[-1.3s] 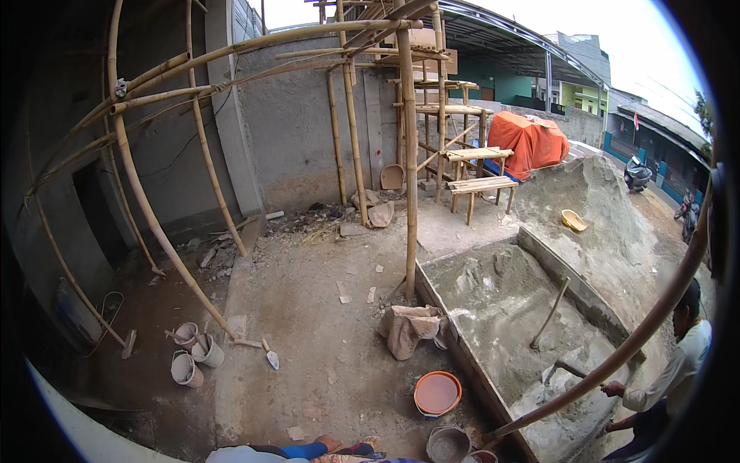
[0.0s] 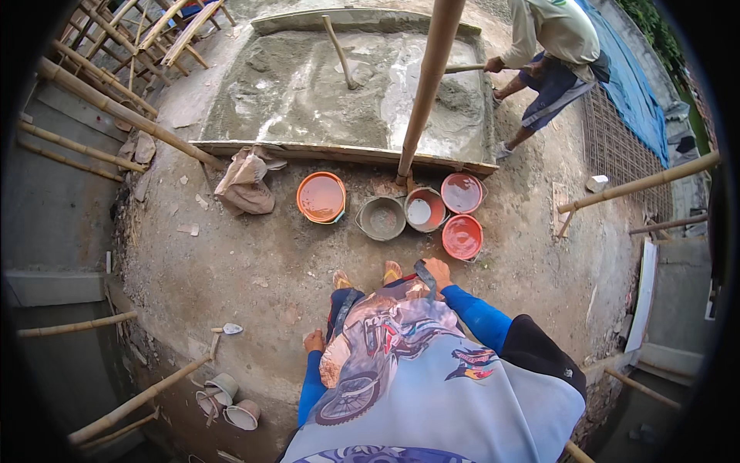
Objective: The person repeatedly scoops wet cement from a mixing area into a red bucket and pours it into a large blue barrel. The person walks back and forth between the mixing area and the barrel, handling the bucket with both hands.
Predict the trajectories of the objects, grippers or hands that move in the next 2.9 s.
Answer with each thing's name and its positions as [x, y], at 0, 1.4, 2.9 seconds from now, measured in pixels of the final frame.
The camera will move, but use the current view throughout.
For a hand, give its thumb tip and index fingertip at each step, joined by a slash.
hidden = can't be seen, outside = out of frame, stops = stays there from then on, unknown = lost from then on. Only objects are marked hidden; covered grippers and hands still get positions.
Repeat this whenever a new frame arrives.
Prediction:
left hand: [319, 327]/[322, 333] [326, 320]/[327, 326] [348, 390]/[350, 389]
right hand: [422, 267]/[424, 267] [450, 279]/[452, 282] [271, 288]/[274, 286]

